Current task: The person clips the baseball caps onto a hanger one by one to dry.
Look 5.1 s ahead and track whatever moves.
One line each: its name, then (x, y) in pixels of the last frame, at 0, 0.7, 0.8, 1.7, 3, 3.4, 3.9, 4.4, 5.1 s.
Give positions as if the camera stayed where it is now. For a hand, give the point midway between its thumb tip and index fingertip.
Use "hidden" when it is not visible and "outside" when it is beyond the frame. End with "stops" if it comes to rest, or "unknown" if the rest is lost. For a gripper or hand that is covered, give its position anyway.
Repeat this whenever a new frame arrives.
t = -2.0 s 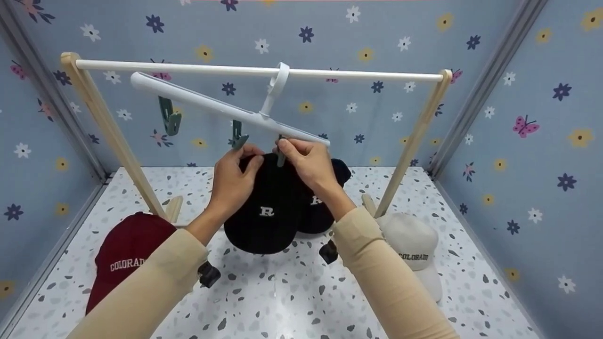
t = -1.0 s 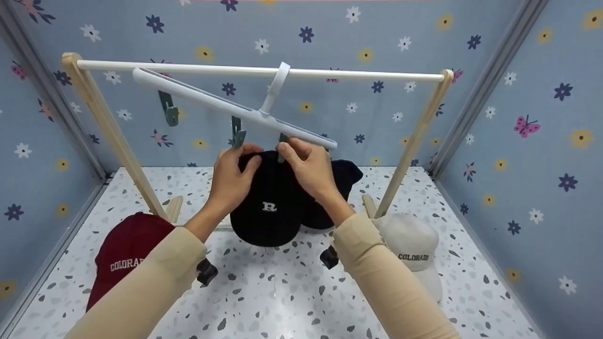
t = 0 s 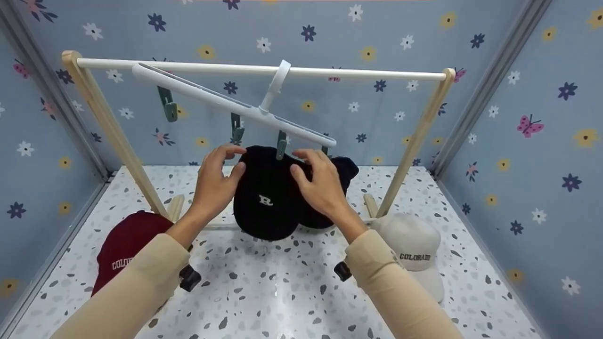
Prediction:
maroon Colorado cap: (126, 249) (126, 249) (126, 249) (126, 249) (128, 270) (129, 272) (132, 274) (138, 266) (153, 252)
left hand: (238, 153) (195, 175) (187, 179) (132, 204) (136, 209) (132, 214) (140, 215) (145, 210) (169, 205)
right hand: (286, 155) (289, 171) (288, 174) (273, 201) (270, 208) (271, 208) (269, 208) (268, 208) (262, 207)

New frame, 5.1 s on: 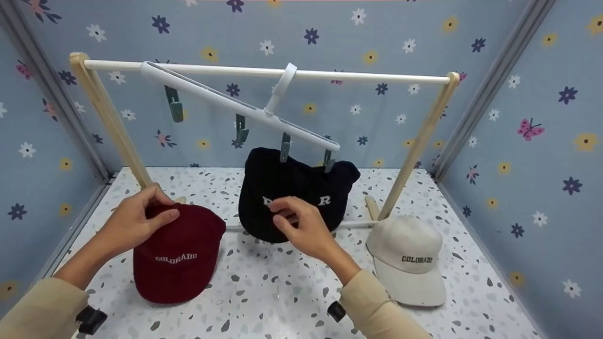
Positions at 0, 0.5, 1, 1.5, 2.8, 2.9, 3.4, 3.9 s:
maroon Colorado cap: (179, 252) (193, 241) (205, 237) (215, 235) (237, 221) (237, 218) (238, 208) (238, 200)
left hand: (172, 207) (183, 201) (196, 197) (204, 193) (211, 183) (211, 180) (212, 168) (214, 158)
right hand: (266, 209) (259, 202) (244, 194) (229, 189) (235, 178) (235, 175) (238, 165) (243, 156)

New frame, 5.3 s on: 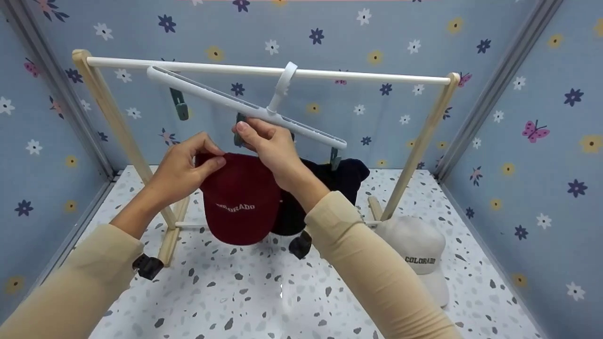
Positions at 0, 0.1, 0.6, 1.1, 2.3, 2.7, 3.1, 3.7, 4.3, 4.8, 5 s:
maroon Colorado cap: (240, 199) (240, 199) (241, 197) (243, 198) (243, 193) (242, 190) (259, 180) stops
left hand: (218, 154) (217, 153) (217, 151) (219, 148) (217, 145) (210, 143) (207, 152) (207, 181) (263, 208) (299, 220) (310, 222)
right hand: (232, 119) (230, 120) (230, 124) (232, 126) (242, 134) (277, 152) (320, 171) (369, 186) (409, 199) (419, 210) (420, 212)

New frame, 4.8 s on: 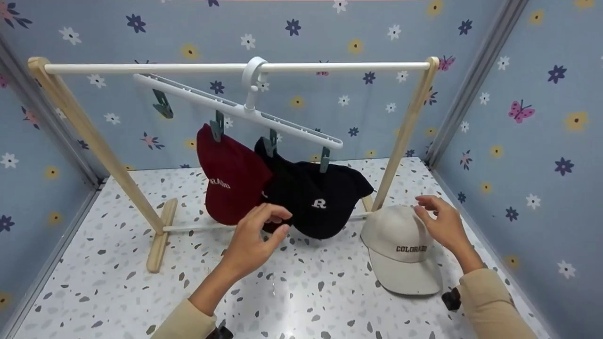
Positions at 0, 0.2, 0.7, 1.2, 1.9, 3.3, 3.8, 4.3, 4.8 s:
off-white Colorado cap: (400, 249) (400, 249) (400, 249) (401, 251) (394, 259) (350, 254) (327, 256) (311, 258) (286, 259)
left hand: (284, 218) (295, 219) (303, 219) (304, 217) (304, 215) (314, 215) (306, 213) (293, 216) (273, 217)
right hand: (408, 198) (409, 200) (404, 201) (405, 203) (402, 208) (348, 210) (328, 207) (316, 211) (298, 215)

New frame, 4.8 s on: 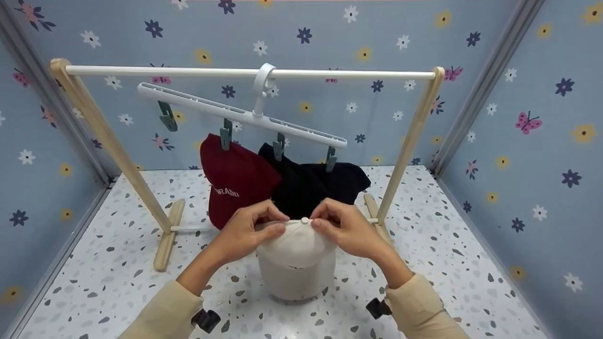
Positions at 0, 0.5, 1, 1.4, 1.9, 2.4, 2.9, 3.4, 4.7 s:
off-white Colorado cap: (297, 258) (276, 260) (257, 256) (243, 248) (221, 238) (206, 221) (196, 213) (197, 207) (194, 192)
left hand: (280, 220) (257, 216) (236, 210) (217, 202) (194, 187) (177, 168) (166, 156) (169, 150) (165, 125)
right hand: (305, 219) (284, 218) (264, 213) (246, 205) (223, 193) (208, 174) (197, 163) (201, 157) (189, 134)

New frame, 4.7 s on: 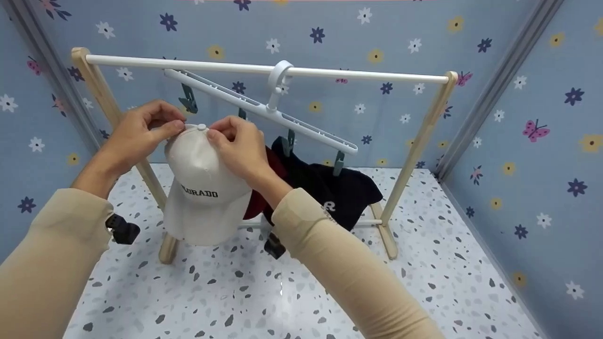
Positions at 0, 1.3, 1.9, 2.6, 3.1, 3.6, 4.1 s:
off-white Colorado cap: (204, 186) (225, 192) (232, 196) (230, 197) (229, 197) (227, 193) (227, 191)
left hand: (179, 118) (187, 95) (188, 101) (182, 103) (182, 108) (185, 109) (190, 113)
right hand: (203, 128) (207, 134) (208, 140) (205, 143) (202, 144) (205, 137) (209, 134)

